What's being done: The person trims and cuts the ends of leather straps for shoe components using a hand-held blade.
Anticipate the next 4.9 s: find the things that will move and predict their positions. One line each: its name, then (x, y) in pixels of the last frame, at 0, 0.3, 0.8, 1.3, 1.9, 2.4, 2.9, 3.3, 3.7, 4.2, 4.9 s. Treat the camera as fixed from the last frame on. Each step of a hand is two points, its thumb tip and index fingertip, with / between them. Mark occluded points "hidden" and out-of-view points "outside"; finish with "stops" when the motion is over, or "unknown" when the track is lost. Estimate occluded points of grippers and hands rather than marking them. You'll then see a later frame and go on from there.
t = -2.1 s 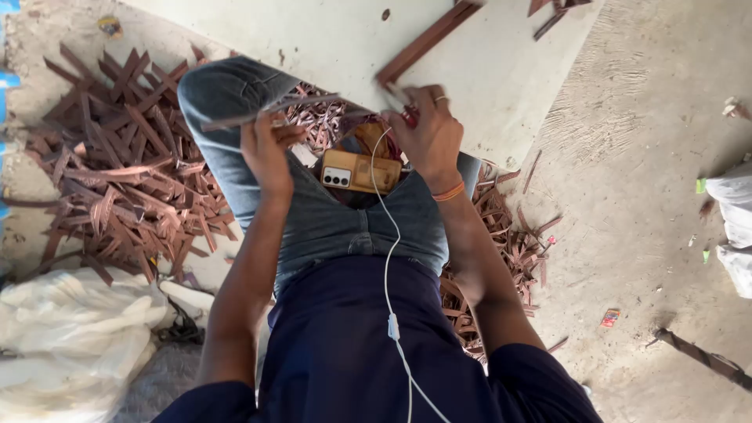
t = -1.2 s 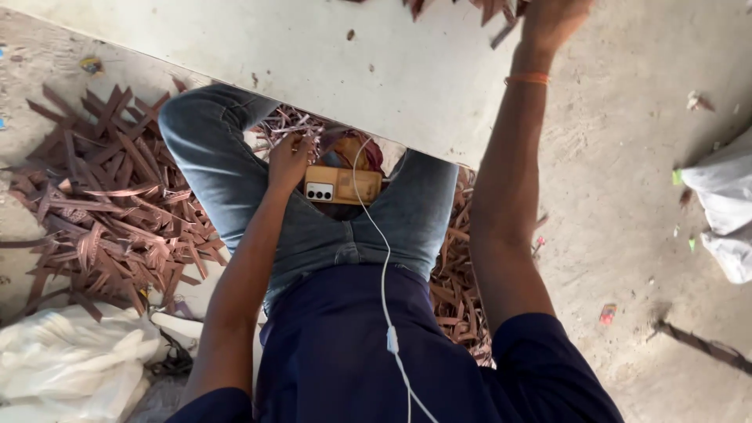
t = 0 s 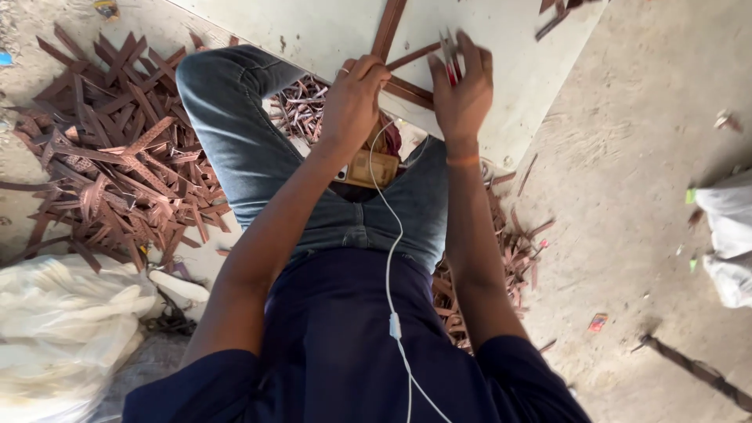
red-handled thread snips: (451, 61) (460, 50) (409, 81) (423, 94) (412, 94) (411, 94) stops
left hand: (385, 81)/(382, 79) (385, 79)/(379, 72) (383, 96)/(380, 66) (379, 71)/(380, 72) (387, 69)/(382, 72) (380, 66)/(377, 69) (381, 69)/(381, 71) (382, 78)/(382, 79) (382, 78)/(378, 77) (379, 75)/(374, 73) (373, 71)/(373, 73)
right hand: (434, 60)/(456, 42) (442, 52)/(457, 49) (379, 92)/(385, 82) (402, 96)/(406, 82) (407, 92)/(409, 76) (411, 93)/(407, 79) (411, 91)/(410, 70) (406, 88)/(407, 74) (405, 83)/(407, 76) (407, 92)/(407, 78) (404, 91)/(407, 73)

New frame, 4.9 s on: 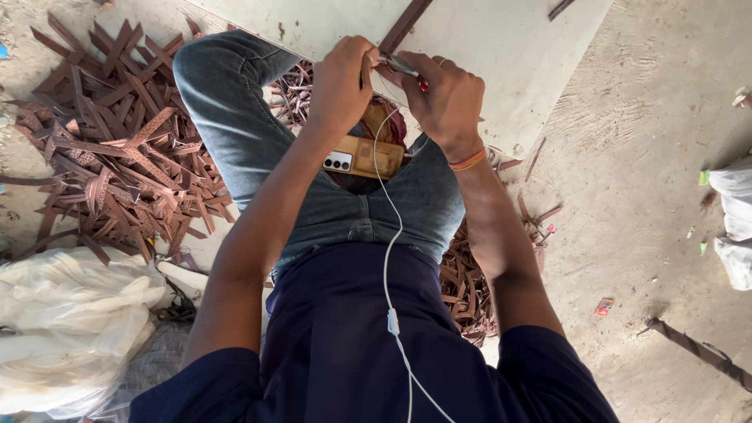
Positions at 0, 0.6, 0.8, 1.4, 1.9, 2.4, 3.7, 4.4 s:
left hand: (370, 54)/(371, 56) (380, 74)/(378, 63) (373, 64)/(372, 58) (370, 47)/(367, 53) (367, 40)/(366, 50) (404, 51)/(384, 45) (381, 59)/(371, 58) (373, 54)/(365, 57)
right hand: (403, 73)/(406, 54) (402, 72)/(407, 62) (406, 70)/(415, 67) (397, 73)/(411, 68) (402, 74)/(413, 69) (407, 77)/(418, 68) (402, 71)/(418, 64) (401, 67)/(416, 62)

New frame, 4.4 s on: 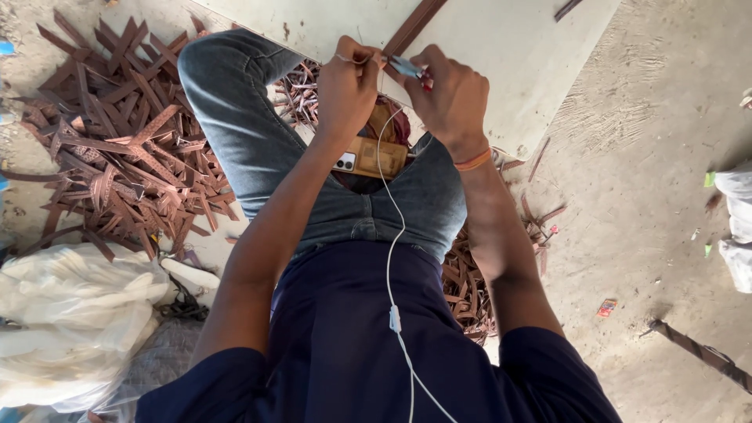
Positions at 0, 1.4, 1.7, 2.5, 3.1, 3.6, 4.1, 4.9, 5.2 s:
red-handled thread snips: (411, 71) (408, 67) (405, 70) (419, 74) outside outside outside (440, 52) (436, 53)
brown V-shaped leather strap: (389, 56) (386, 51) (390, 55) (396, 53) (61, 194) hidden hidden hidden hidden
brown V-shaped leather strap: hidden hidden hidden hidden hidden hidden (393, 22) (393, 46) (389, 47)
thin brown leather offcut: hidden (349, 62) (356, 67) (220, 69) hidden hidden hidden hidden hidden
left hand: (376, 55)/(368, 58) (367, 54)/(362, 54) (367, 58)/(363, 55) (223, 65)/(236, 73) (314, 100)/(315, 97) (328, 112)/(330, 113) (328, 117)/(328, 116) (396, 62)/(388, 45) (393, 63)/(384, 54)
right hand: (404, 69)/(419, 63) (397, 65)/(412, 59) (392, 69)/(408, 61) (399, 74)/(423, 60) outside outside outside (434, 52)/(438, 37) (425, 56)/(434, 48)

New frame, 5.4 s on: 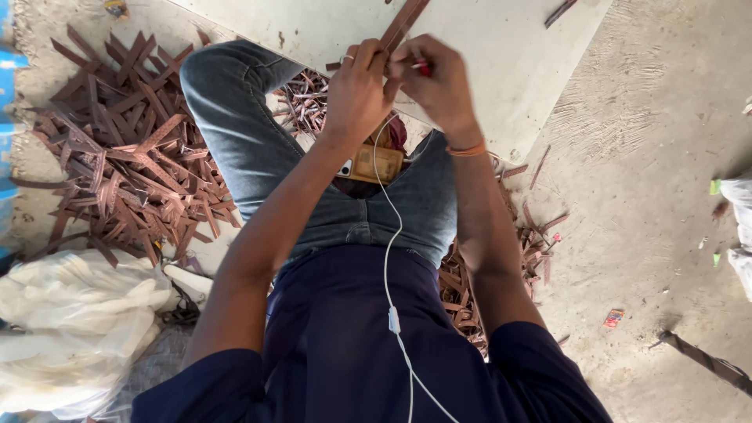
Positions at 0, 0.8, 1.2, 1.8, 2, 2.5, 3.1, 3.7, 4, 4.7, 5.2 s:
red-handled thread snips: (418, 68) (409, 77) (405, 72) (405, 78) (399, 73) (407, 76) (406, 73) (406, 76) (401, 83) (392, 78) (394, 81)
brown V-shaped leather strap: (387, 53) (383, 58) (385, 59) (383, 61) (384, 60) (383, 58) (382, 59) (382, 59) (375, 63) stops
left hand: (403, 74)/(383, 59) (379, 52)/(378, 54) (382, 54)/(377, 56) (372, 55)/(373, 52) (375, 55)/(376, 53) (369, 54)/(372, 53) (373, 62)/(370, 59) (369, 64)/(370, 68) (363, 60)/(359, 61) (352, 60)/(356, 57) (360, 63)/(357, 61)
right hand: (396, 68)/(397, 59) (407, 82)/(408, 60) (403, 74)/(405, 60) (403, 81)/(403, 62) (400, 77)/(402, 62) (402, 75)/(404, 56) (396, 71)/(399, 61) (396, 72)/(400, 63) (389, 82)/(398, 70) stops

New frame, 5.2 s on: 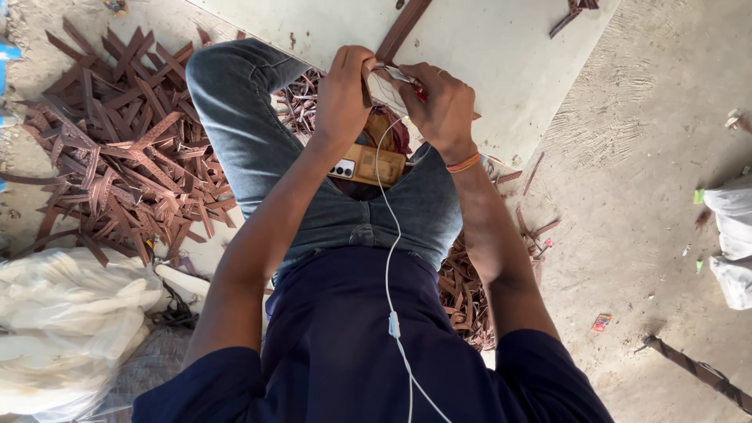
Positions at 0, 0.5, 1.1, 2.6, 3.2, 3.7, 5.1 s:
red-handled thread snips: (407, 80) (406, 76) (407, 74) (413, 92) (262, 157) (595, 26) (443, 80)
brown V-shaped leather strap: (383, 61) (384, 60) (383, 63) (388, 69) (140, 150) (140, 169) (140, 169)
thin brown leather offcut: hidden hidden (353, 80) (262, 108) hidden hidden hidden
left hand: (371, 61)/(369, 59) (372, 73)/(368, 67) (363, 58)/(363, 57) (273, 92)/(280, 93) (312, 108)/(326, 94) (330, 102)/(332, 99) (388, 71)/(384, 54)
right hand: (401, 81)/(406, 68) (403, 77)/(407, 65) (398, 74)/(406, 64) (400, 95)/(418, 80) (249, 170)/(244, 139) (575, 9)/(600, 2) (430, 72)/(440, 78)

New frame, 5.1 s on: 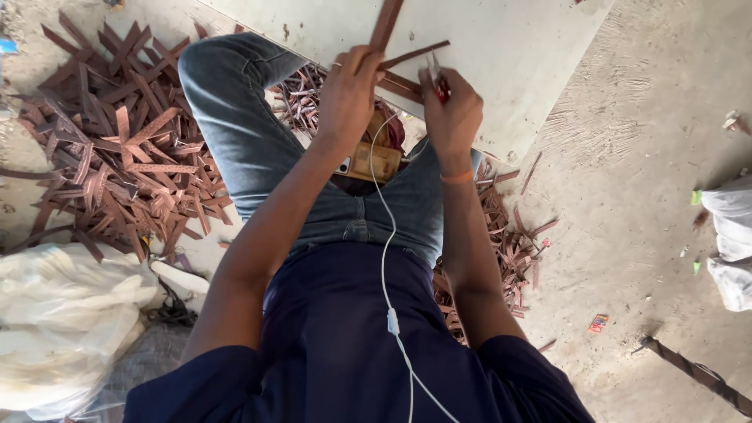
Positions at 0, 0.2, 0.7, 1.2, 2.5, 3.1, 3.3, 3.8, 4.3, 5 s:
red-handled thread snips: (438, 79) (428, 60) (417, 88) (424, 87) (415, 83) (418, 88) (416, 87) (414, 84) stops
brown V-shaped leather strap: (378, 66) (391, 65) (399, 67) (394, 70) stops
left hand: (384, 70)/(380, 53) (395, 79)/(391, 69) (394, 81)/(393, 68) (388, 63)/(387, 66) (385, 68)/(386, 67) (382, 69)/(385, 68) (387, 70)/(388, 70) (384, 70)/(380, 69) (376, 75)/(379, 73) (369, 63)/(367, 67)
right hand: (425, 71)/(435, 77) (412, 56)/(424, 65) (400, 80)/(407, 82) (418, 87)/(428, 71) (412, 83)/(417, 73) (415, 89)/(421, 76) (412, 87)/(418, 81) (411, 84)/(417, 74) (408, 73)/(412, 73) (404, 81)/(408, 71)

